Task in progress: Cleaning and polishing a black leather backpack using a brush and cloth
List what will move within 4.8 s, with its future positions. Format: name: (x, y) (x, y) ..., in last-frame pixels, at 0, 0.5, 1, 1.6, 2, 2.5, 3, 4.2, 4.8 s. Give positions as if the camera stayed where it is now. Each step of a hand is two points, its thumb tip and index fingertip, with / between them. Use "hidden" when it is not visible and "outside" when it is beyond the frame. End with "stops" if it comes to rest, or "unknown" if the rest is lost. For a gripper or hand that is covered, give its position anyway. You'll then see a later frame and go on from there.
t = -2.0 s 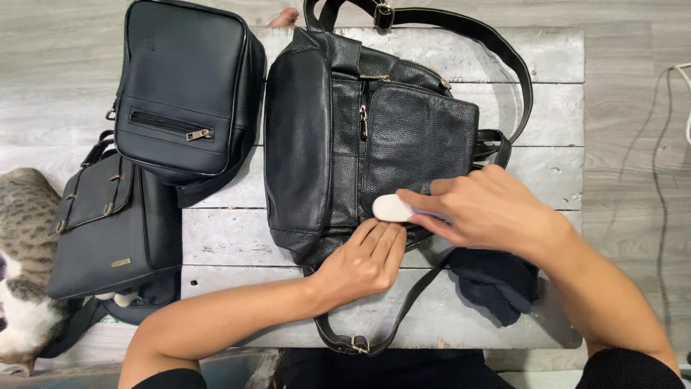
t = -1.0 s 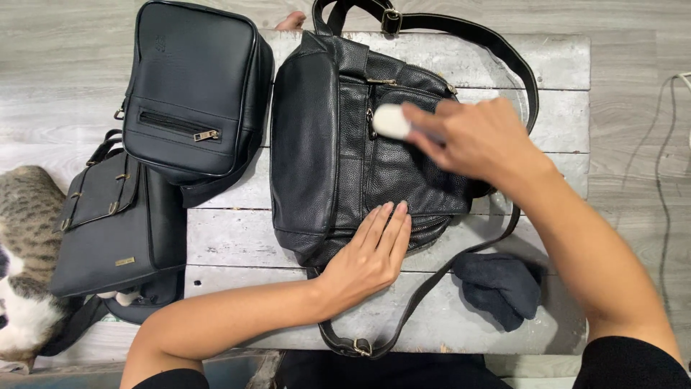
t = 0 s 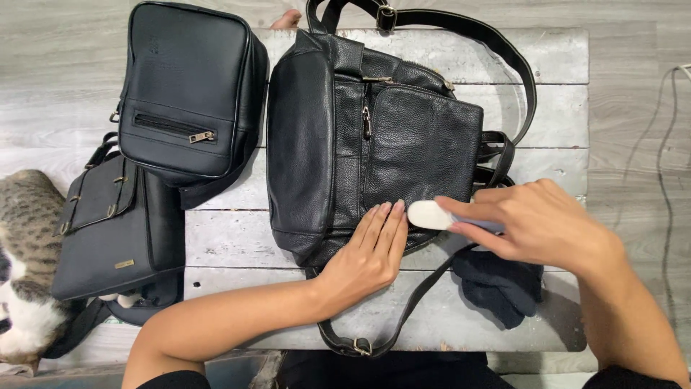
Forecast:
white-handled cleaning brush: (451, 219) (468, 125) (490, 141) (482, 161) (435, 168) (447, 201) (457, 112) (240, 239) (243, 227)
dark polishing cloth: (497, 285) (497, 285) (497, 285) (497, 285) (497, 285) (497, 285) (497, 285) (497, 281) (517, 298)
left hand: (396, 243)/(406, 216) (395, 244)/(407, 217) (394, 243)/(406, 216) (395, 244)/(407, 217) (393, 245)/(406, 216) (395, 244)/(405, 217) (395, 243)/(405, 216) (196, 259)/(211, 238) (245, 238)/(224, 237)
right hand: (457, 230)/(440, 202) (464, 136)/(458, 108) (490, 149)/(481, 124) (482, 169)/(472, 142) (436, 174)/(424, 148) (449, 212)/(433, 180) (454, 120)/(454, 96) (487, 327)/(486, 249) (519, 321)/(507, 283)

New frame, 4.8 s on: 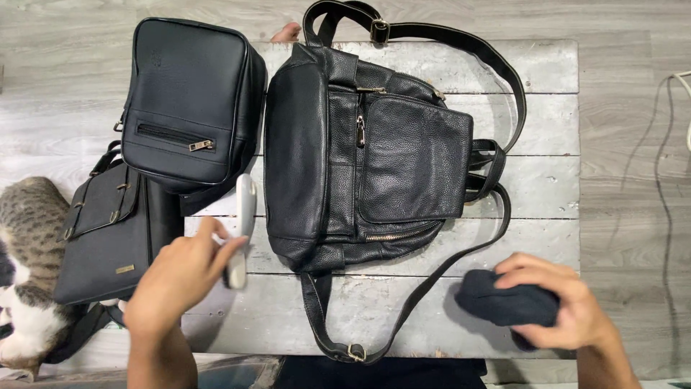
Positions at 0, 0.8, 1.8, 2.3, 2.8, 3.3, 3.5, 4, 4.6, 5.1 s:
dark polishing cloth: (510, 303) (451, 124) (391, 207) (389, 161) (407, 183) (415, 215) (424, 190) (436, 212) (462, 177) (470, 144)
left hand: (243, 243)/(223, 242) (380, 268)/(379, 233) (381, 260)/(363, 209) (380, 262)/(365, 210) stops
right hand: (512, 326)/(500, 288) (440, 140)/(439, 100) (387, 227)/(372, 203) (383, 185)/(370, 162) (399, 193)/(385, 174) (409, 242)/(399, 221) (415, 205)/(408, 185) (418, 227)/(415, 205) (443, 175)/(449, 149) (454, 129)/(467, 106)

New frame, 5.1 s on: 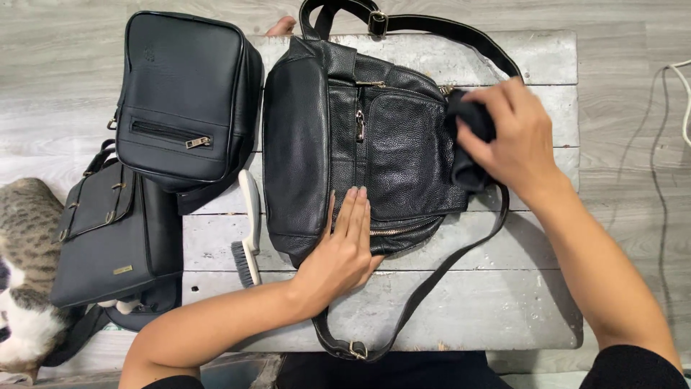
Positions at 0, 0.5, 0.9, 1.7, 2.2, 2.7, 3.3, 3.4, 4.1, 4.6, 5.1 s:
dark polishing cloth: (471, 135) (471, 206) (466, 137) (436, 164) (448, 151) (429, 210) (390, 188) (393, 216) (406, 239) (465, 184) (413, 135)
right hand: (454, 121)/(467, 97) (456, 209)/(465, 186) (454, 123)/(465, 99) (421, 173)/(419, 144) (434, 146)/(435, 116) (417, 222)/(407, 198) (391, 200)/(373, 176) (393, 230)/(373, 207) (401, 258)/(385, 238) (455, 188)/(450, 164) (401, 140)/(393, 111)

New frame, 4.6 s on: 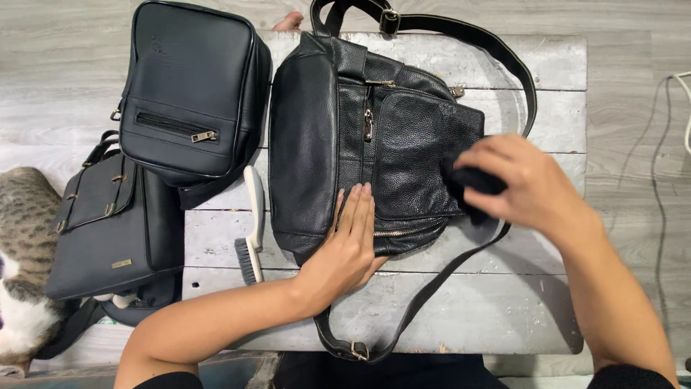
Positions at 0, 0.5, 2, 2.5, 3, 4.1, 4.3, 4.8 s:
dark polishing cloth: (473, 186) (422, 136) (410, 232) (381, 291) (307, 181) (316, 169) (317, 169) (372, 255)
left hand: (390, 256)/(374, 197) (389, 256)/(371, 202) (393, 255)/(374, 200) (391, 317)/(389, 256) (313, 194)/(301, 114) (319, 192)/(308, 123) (319, 192)/(308, 122) (373, 286)/(379, 204)
right hand: (463, 190)/(458, 165) (409, 140)/(402, 110) (404, 248)/(389, 222) (424, 345)/(383, 269) (366, 202)/(363, 191) (584, 189)/(615, 171) (572, 190)/(597, 170) (437, 327)/(405, 204)

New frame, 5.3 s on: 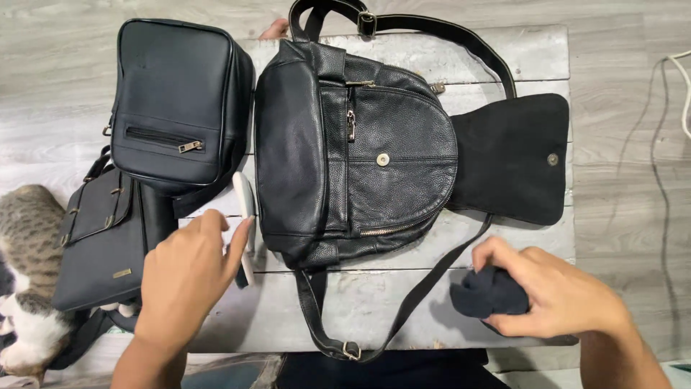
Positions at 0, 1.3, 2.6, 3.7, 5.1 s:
white-handled cleaning brush: (245, 225) (405, 141) (385, 114) (364, 281) (381, 294)
dark polishing cloth: (490, 294) (449, 287) stops
left hand: (248, 227)/(214, 242) (331, 201)/(320, 144) (312, 225)/(329, 198) (316, 221)/(327, 197) (311, 215)/(330, 182)
right hand: (491, 320)/(483, 276) (418, 161)/(417, 123) (394, 124)/(386, 99) (372, 297)/(378, 267) (349, 122)/(368, 116)

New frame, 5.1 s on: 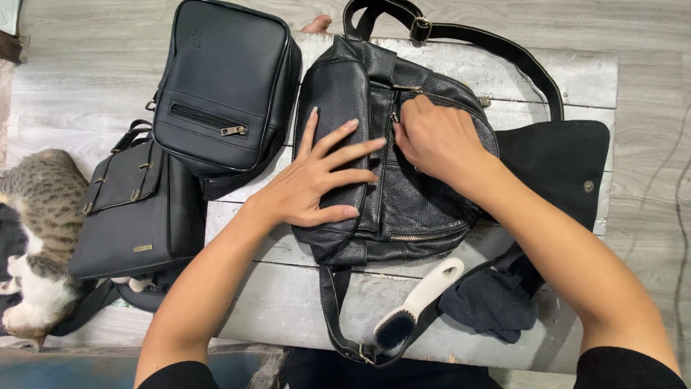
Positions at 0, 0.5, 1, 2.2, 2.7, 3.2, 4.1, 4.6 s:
white-handled cleaning brush: (420, 301) (420, 301) (420, 301) (410, 321) (488, 215) (486, 117) (428, 217) (433, 205)
left hand: (357, 213)/(376, 182) (364, 234)/(381, 204) (365, 232)/(384, 205) (366, 234)/(389, 205) (366, 235)/(388, 205) (366, 234)/(387, 204) (366, 192)/(384, 157) (366, 193)/(384, 158)
right hand: (396, 125)/(415, 122) (426, 99)/(421, 104) (410, 106)/(406, 78) (417, 297)/(418, 297) (527, 215)/(493, 196) (489, 122)/(474, 142) (441, 239)/(412, 211) (447, 225)/(418, 198)

